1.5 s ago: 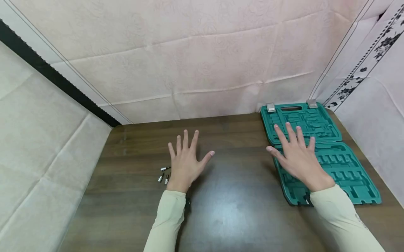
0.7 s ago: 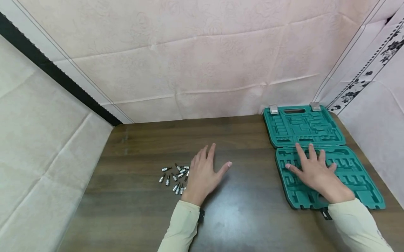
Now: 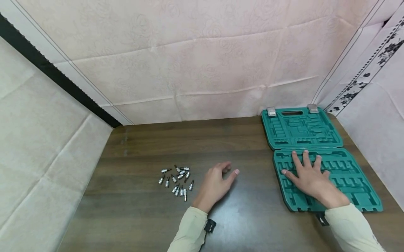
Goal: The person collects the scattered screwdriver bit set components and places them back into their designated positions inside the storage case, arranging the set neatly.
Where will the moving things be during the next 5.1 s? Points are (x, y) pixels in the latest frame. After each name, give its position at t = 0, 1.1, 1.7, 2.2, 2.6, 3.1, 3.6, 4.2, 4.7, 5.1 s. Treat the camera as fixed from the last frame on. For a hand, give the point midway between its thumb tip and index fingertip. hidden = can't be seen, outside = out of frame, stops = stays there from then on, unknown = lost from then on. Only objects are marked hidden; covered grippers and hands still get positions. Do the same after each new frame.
green plastic storage case: (311, 152) (294, 156) (280, 157) (279, 157) (276, 158) (267, 157) (262, 158) (253, 158) stops
left hand: (234, 166) (259, 178) (249, 181) (247, 181) (244, 182) (233, 181) (228, 181) (217, 182) stops
right hand: (287, 161) (271, 170) (259, 171) (299, 160) (315, 165) (309, 165) (304, 169) (294, 176) stops

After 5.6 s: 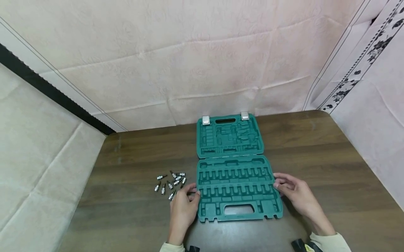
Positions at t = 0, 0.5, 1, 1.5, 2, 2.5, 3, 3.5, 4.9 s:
chrome socket bit: (176, 192) (176, 192) (176, 192) (176, 192) (176, 192) (176, 192) (187, 192) (187, 194) (185, 197)
left hand: (197, 188) (198, 188) (198, 188) (198, 188) (191, 184) (186, 191) (187, 190) (186, 189) (189, 196)

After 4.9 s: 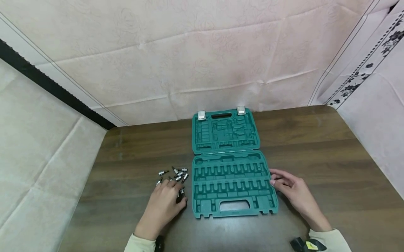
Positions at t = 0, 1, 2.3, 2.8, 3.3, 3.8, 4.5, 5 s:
chrome socket bit: (182, 192) (195, 174) (209, 170) stops
left hand: (183, 193) (195, 175) (209, 172) (209, 172) (209, 173) (209, 174) (190, 170) (178, 192)

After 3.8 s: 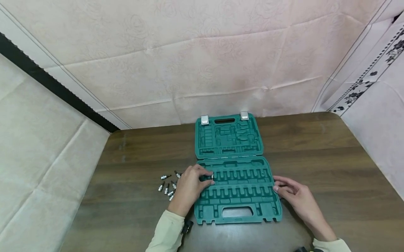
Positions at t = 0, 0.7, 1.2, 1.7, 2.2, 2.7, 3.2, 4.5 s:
chrome socket bit: hidden hidden (181, 201) (181, 200) (181, 201) (183, 201) (183, 199) (201, 191)
left hand: (212, 179) (193, 174) (181, 196) (182, 202) (180, 205) (181, 203) (182, 200) (201, 193)
right hand: (272, 181) (272, 181) (272, 190) stops

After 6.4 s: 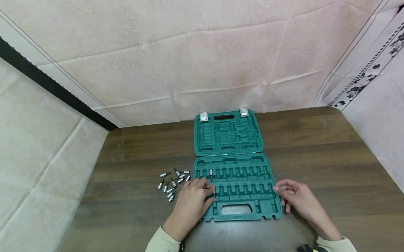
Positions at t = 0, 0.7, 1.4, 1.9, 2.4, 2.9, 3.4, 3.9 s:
left hand: (214, 194) (214, 195) (195, 182) (184, 181) (187, 182) (186, 182) (185, 183) (189, 181)

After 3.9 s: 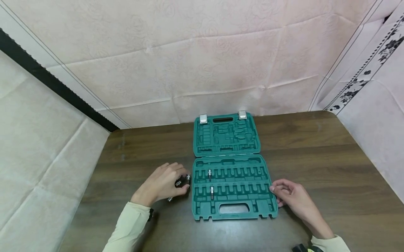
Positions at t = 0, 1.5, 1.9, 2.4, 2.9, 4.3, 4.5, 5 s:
chrome socket bit: (188, 178) (212, 173) (216, 173) stops
left hand: (188, 181) (212, 174) (215, 174) (216, 174) (216, 175) (179, 178) (177, 182) (179, 184)

